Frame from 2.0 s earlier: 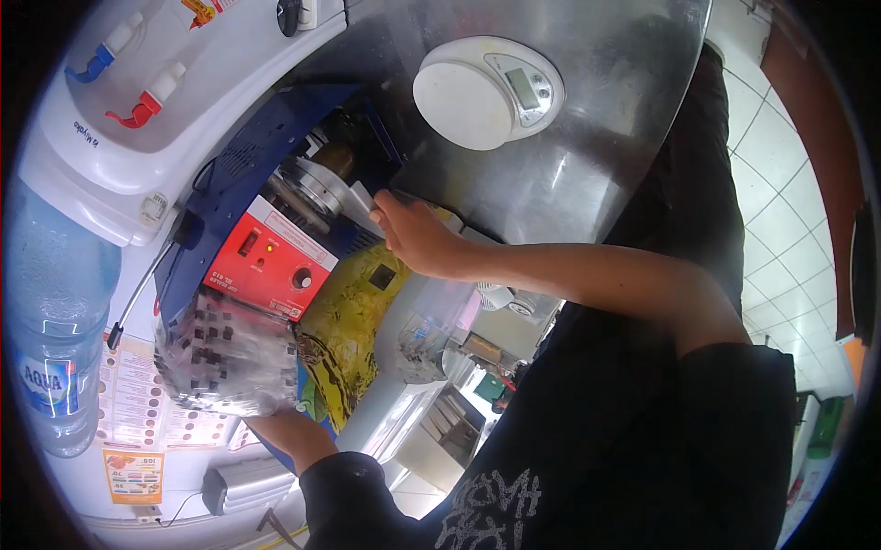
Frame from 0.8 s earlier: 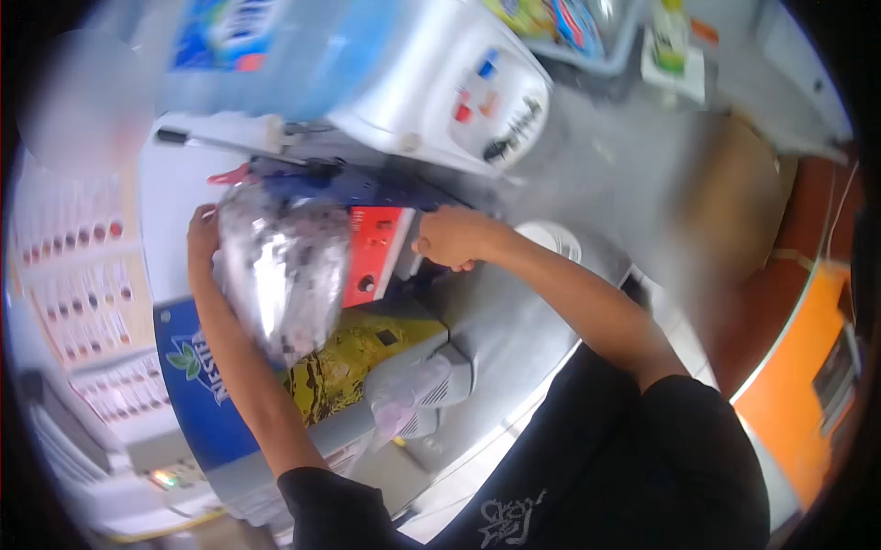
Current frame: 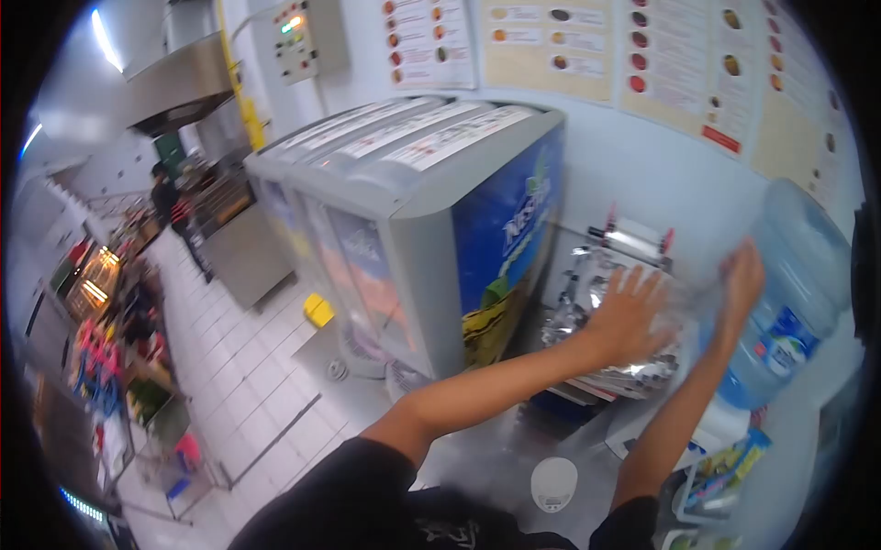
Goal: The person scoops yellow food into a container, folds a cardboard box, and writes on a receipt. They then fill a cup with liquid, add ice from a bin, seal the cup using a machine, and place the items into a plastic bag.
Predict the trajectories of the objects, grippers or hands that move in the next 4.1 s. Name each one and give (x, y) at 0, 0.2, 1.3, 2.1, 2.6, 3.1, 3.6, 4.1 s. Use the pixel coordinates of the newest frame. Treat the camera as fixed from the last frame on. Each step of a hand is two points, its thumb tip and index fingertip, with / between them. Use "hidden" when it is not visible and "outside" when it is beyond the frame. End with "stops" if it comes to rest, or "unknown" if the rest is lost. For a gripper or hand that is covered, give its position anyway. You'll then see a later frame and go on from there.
cup sealer's lever with black handle: (734, 272) (709, 335) (656, 417) stops
right hand: (743, 241)/(731, 241) (734, 327)/(718, 332) (666, 441)/(648, 449) (672, 442)/(651, 447) stops

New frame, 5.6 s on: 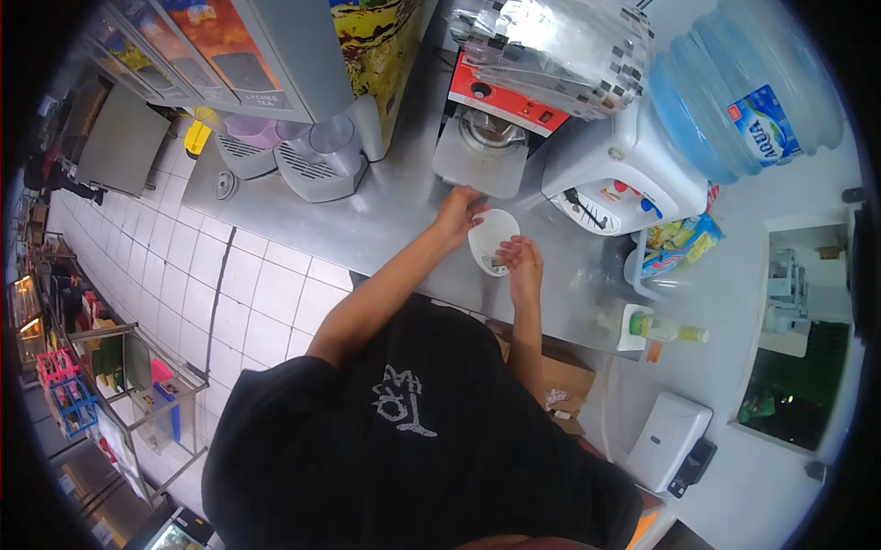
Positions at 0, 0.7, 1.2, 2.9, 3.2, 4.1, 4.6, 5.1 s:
clear plastic cup of iced drink: (490, 129) (490, 129) (492, 141) (185, 377) (181, 383) (243, 373) (214, 379) (153, 452)
cup sealer's sliding metal tray: (480, 161) (477, 180) (481, 181) (485, 124) (485, 124) (485, 124) (485, 124) hidden
left hand: (473, 187)/(476, 186) (458, 210)/(454, 198) (477, 186)/(454, 138) (222, 363)/(202, 356) (213, 369)/(195, 362) (278, 371)/(263, 368) (249, 370)/(233, 364) (178, 429)/(165, 427)
right hand: (525, 236)/(513, 235) (524, 157)/(499, 155) (527, 157)/(500, 147) (542, 148)/(527, 149) outside (452, 81)/(496, 56) (321, 240)/(331, 237) (151, 438)/(156, 434)

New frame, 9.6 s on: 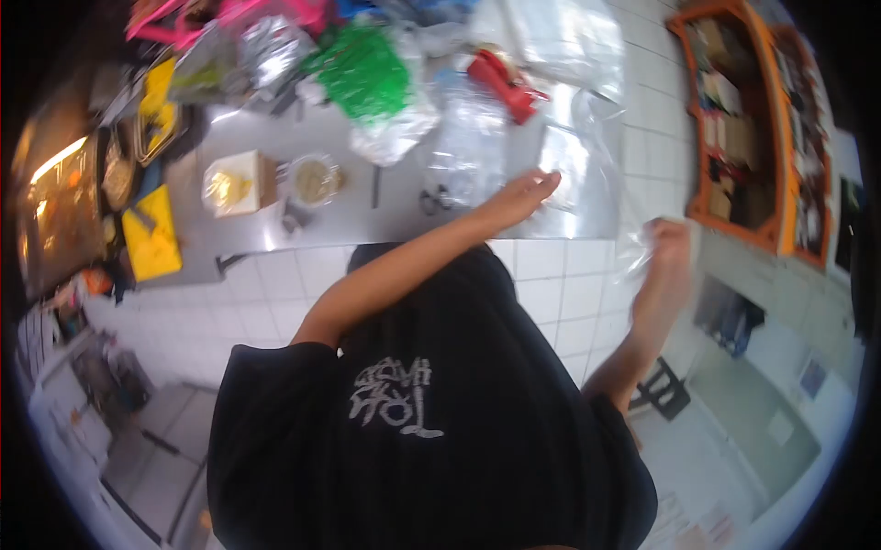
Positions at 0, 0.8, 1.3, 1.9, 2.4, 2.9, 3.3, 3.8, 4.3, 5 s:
clear plastic bag: (622, 206) (242, 332) (208, 312) (212, 299) (230, 277) (231, 274) (232, 271) (235, 247) (257, 249) (266, 229)
left hand: (560, 184)/(553, 179) (215, 347)/(233, 310) (180, 316)/(187, 315) (177, 309)/(185, 307) (211, 298)/(210, 295) (218, 276)/(213, 264) (205, 280)/(216, 276) (225, 265)/(216, 248) (241, 246)/(239, 237) (236, 242)/(233, 224)
right hand: (662, 237)/(644, 239) (224, 308)/(219, 298) (194, 310)/(207, 308) (199, 285)/(209, 288) (210, 264)/(220, 269) (213, 278)/(220, 279) (221, 280)/(233, 283) (216, 255)/(225, 248) (237, 262)/(248, 255) (246, 238)/(254, 230)

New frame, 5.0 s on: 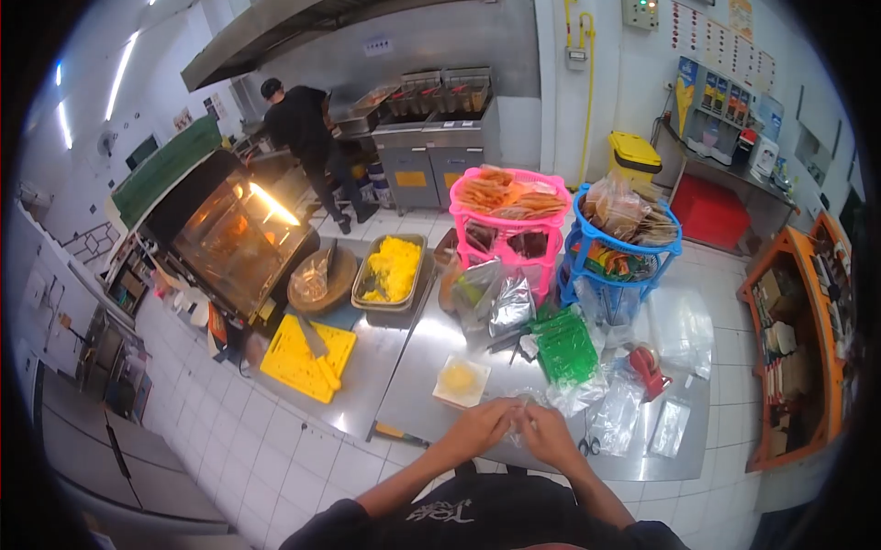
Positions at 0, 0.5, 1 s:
clear plastic bag: (523, 417) (512, 433) (506, 426)
left hand: (510, 413)/(517, 401) (492, 444)/(518, 416) (468, 431)/(479, 411)
right hand: (520, 414)/(520, 413) (522, 425)/(532, 430) (537, 420)/(544, 430)

